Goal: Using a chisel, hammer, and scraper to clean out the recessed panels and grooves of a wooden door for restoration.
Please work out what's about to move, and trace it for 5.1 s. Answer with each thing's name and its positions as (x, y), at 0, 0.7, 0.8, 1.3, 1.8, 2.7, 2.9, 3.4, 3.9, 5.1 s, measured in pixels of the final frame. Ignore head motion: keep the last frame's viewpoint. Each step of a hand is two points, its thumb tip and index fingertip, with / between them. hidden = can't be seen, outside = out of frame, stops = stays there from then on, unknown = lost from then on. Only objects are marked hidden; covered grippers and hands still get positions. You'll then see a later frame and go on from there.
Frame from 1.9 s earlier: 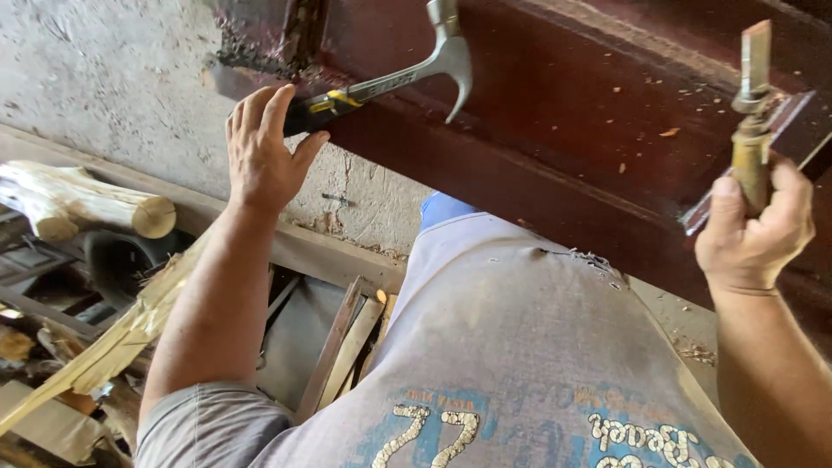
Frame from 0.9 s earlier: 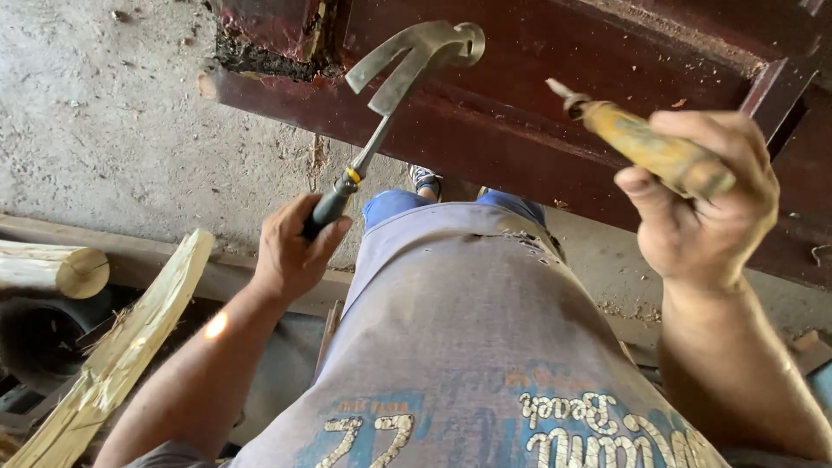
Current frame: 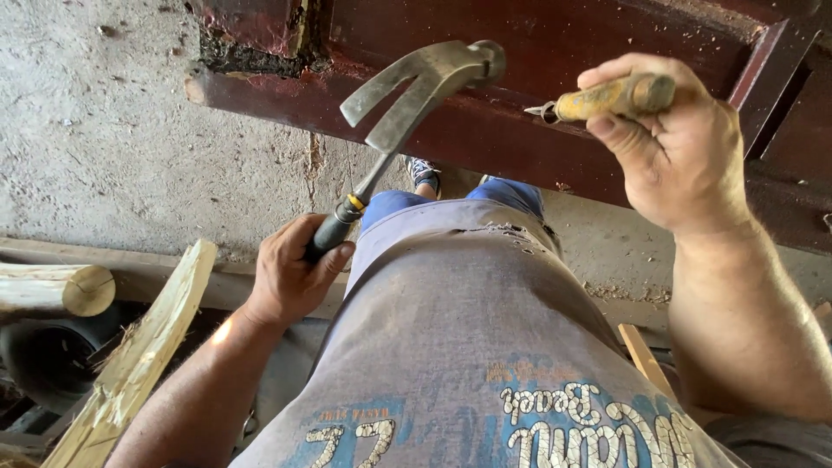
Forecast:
claw hammer with black and yellow grip: (383, 162) (534, 177) (553, 187) (533, 195) (508, 190) (482, 172) (497, 171) (508, 143) (523, 189) (461, 187)
chisel with yellow wooden handle: (595, 103) (593, 100) (598, 98) (603, 98) (585, 87) (561, 96) (564, 96) (571, 94) (601, 102) (545, 106)
left hand: (349, 248)/(333, 233) (409, 283)/(390, 244) (412, 289)/(394, 249) (399, 297)/(383, 254) (389, 294)/(377, 255) (383, 278)/(371, 240) (379, 268)/(380, 241) (386, 260)/(369, 221) (383, 277)/(365, 237) (361, 294)/(347, 255)
right hand: (590, 112)/(596, 81) (586, 109)/(587, 82) (584, 110)/(592, 75) (613, 161)/(609, 143) (616, 140)/(602, 170) (581, 100)/(603, 102) (579, 98)/(602, 99) (579, 110)/(593, 83) (605, 185)/(609, 156) (568, 99)/(583, 68)

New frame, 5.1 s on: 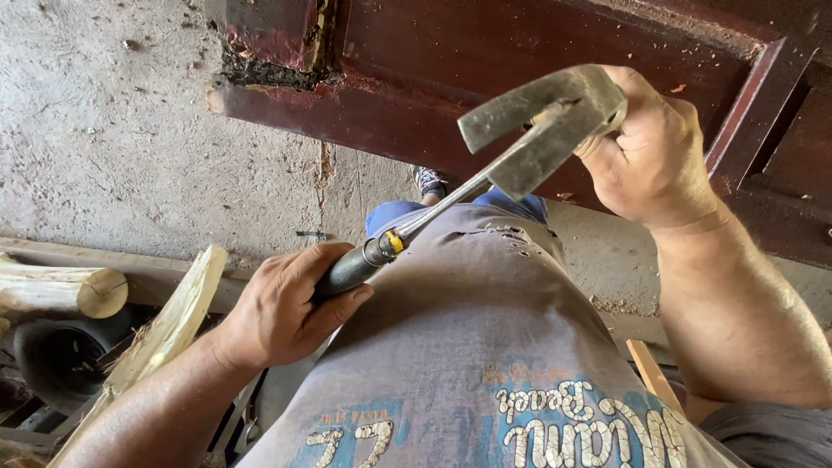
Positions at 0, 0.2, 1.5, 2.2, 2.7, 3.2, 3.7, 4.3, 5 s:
claw hammer with black and yellow grip: (462, 194) (467, 192) (428, 174) (464, 179) (470, 184) (475, 178) (431, 189) (383, 181) (413, 191)
chisel with yellow wooden handle: (542, 118) (545, 117) (565, 105) (533, 113) (530, 109) (537, 107) (583, 102) (618, 114) (620, 101)
left hand: (363, 295)/(352, 257) (364, 293)/(354, 256) (342, 287)/(332, 252) (354, 290)/(342, 250) (353, 282)/(340, 245) (354, 274)/(343, 237) (339, 284)/(329, 251) (339, 288)/(324, 260) (367, 281)/(354, 250)
right hand: (563, 112)/(577, 83) (573, 103)/(562, 87) (547, 119)/(573, 91) (550, 110)/(553, 107) (533, 111)/(542, 95) (545, 120)/(537, 118) (549, 111)/(555, 100) (615, 119)/(624, 95) (610, 112)/(616, 90)

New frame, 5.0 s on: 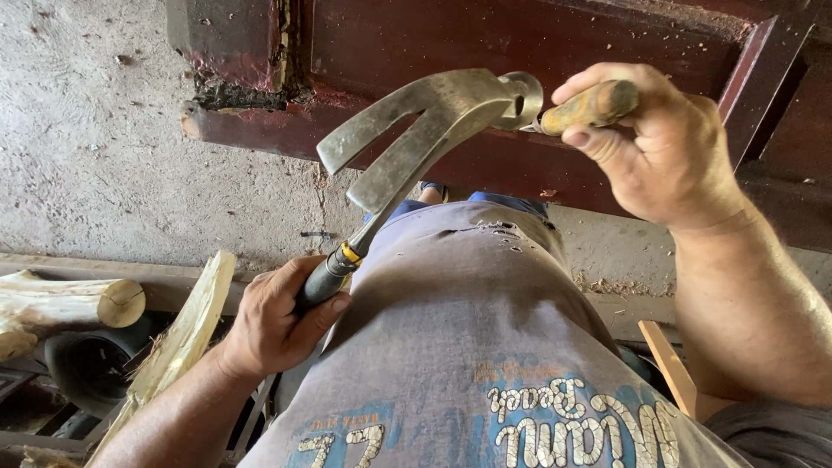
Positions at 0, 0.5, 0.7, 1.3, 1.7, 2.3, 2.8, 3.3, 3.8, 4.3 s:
claw hammer with black and yellow grip: (385, 208) (461, 195) (422, 248) (442, 229) (433, 240) (365, 198) (391, 215) (394, 202) (366, 144) (377, 44)
chisel with yellow wooden handle: (580, 112) (573, 117) (570, 119) (554, 133) (544, 152) (596, 134) (600, 119) (591, 111) (733, 61) (699, 64)
left hand: (342, 303)/(329, 272) (361, 298)/(351, 265) (356, 307)/(345, 268) (356, 299)/(342, 265) (345, 305)/(335, 272) (326, 304)/(312, 280) (348, 299)/(335, 268) (351, 284)/(339, 255) (345, 254)/(325, 239) (371, 161)/(351, 149)
right hand: (569, 124)/(576, 100) (555, 126)/(567, 115) (541, 162)/(554, 107) (535, 149)/(552, 118) (546, 150)/(543, 142) (585, 151)/(595, 110) (586, 134)/(594, 104) (574, 126)/(583, 92) (772, 94)/(782, 50) (749, 126)/(727, 118)

